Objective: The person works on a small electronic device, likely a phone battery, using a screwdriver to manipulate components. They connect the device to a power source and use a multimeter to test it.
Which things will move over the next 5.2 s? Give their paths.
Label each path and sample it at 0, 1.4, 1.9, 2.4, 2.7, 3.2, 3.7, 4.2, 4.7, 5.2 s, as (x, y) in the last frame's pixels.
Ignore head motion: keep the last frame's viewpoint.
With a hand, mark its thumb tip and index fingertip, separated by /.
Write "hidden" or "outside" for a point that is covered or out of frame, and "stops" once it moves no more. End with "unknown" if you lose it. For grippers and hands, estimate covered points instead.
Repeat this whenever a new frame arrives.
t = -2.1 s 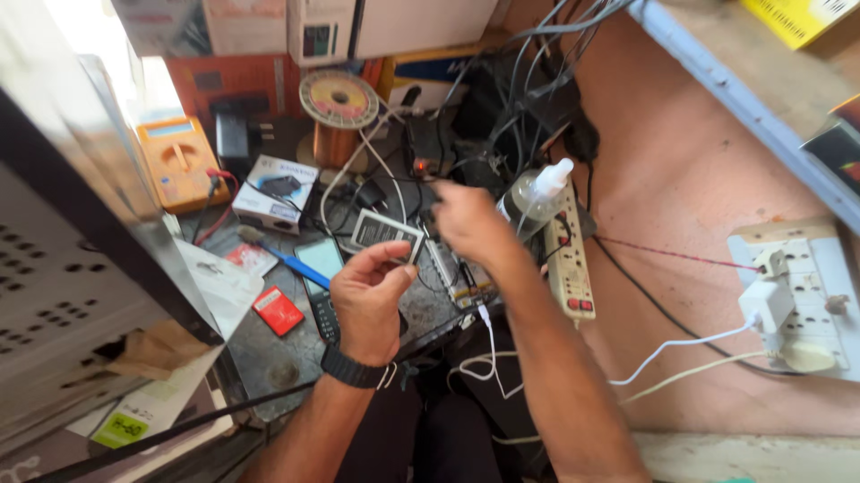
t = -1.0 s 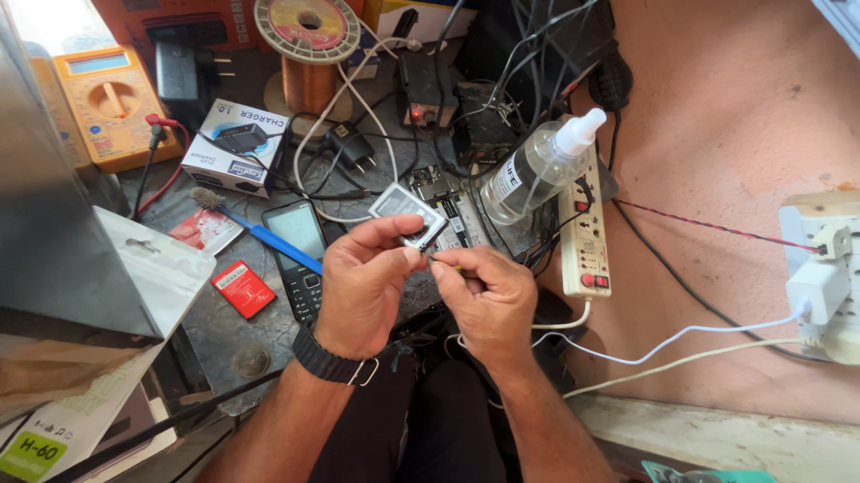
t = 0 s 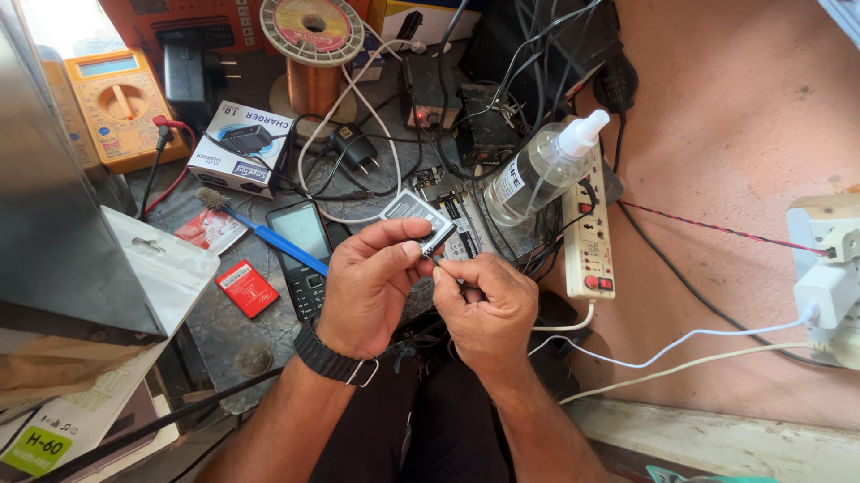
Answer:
left hand: (411, 247)/(422, 228) (430, 262)/(434, 238) (421, 254)/(426, 227) (415, 252)/(420, 225) (420, 254)/(426, 229) stops
right hand: (439, 268)/(447, 267) (436, 272)/(448, 277) (436, 298)/(440, 256) (467, 292)/(458, 276) (479, 283)/(479, 260) (451, 268)/(463, 257) (449, 263)/(456, 255) (449, 260)/(460, 269) stops

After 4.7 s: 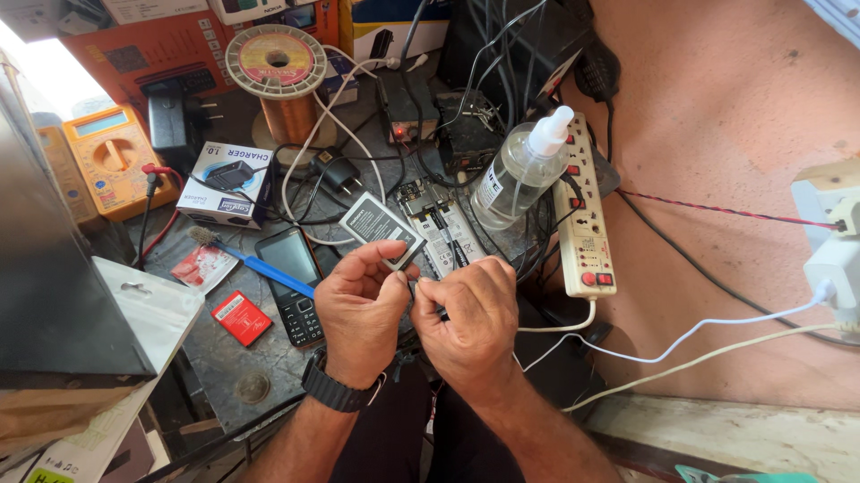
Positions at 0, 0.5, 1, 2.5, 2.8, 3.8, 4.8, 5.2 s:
right hand: (421, 277)/(429, 287) (420, 277)/(427, 286) (418, 281)/(426, 288) (415, 287)/(417, 279) stops

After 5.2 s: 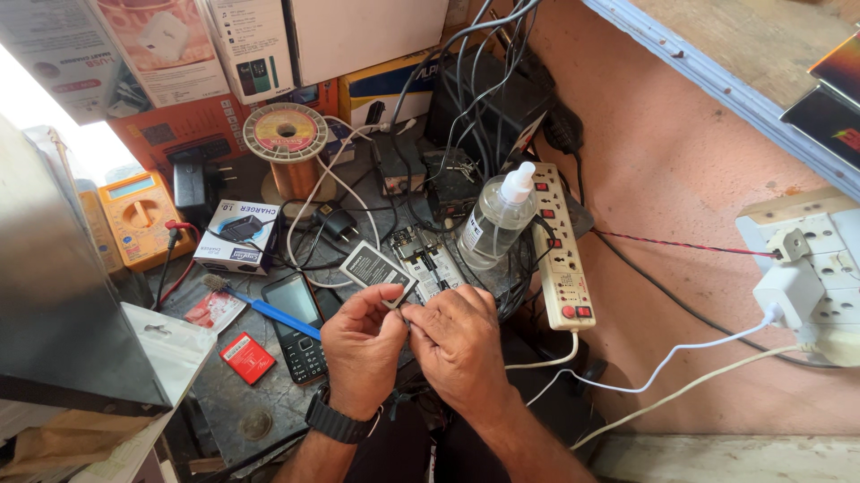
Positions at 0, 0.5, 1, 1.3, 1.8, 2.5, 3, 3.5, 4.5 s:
grey phone battery with black label: (378, 274) (381, 273) (381, 274) (382, 276) (383, 277) (386, 280) (388, 280) (391, 288) (389, 298)
thin black power lead wire: (406, 321) (408, 320) (408, 321) (409, 324) (409, 326) (414, 328) (415, 328) (419, 338) (421, 355)
left hand: (400, 311)/(399, 288) (402, 311)/(402, 288) (402, 312)/(402, 289) (403, 314)/(402, 292) (404, 315)/(403, 294) (408, 319)/(409, 297) (408, 316)/(408, 295) (412, 326)/(412, 305) (413, 333)/(414, 314)
right hand: (411, 322)/(406, 310) (412, 322)/(409, 310) (413, 323)/(408, 311) (414, 326)/(409, 314) (417, 329)/(412, 317) (419, 332)/(415, 320) (421, 331)/(418, 321) (425, 345)/(422, 336) (427, 367)/(423, 363)

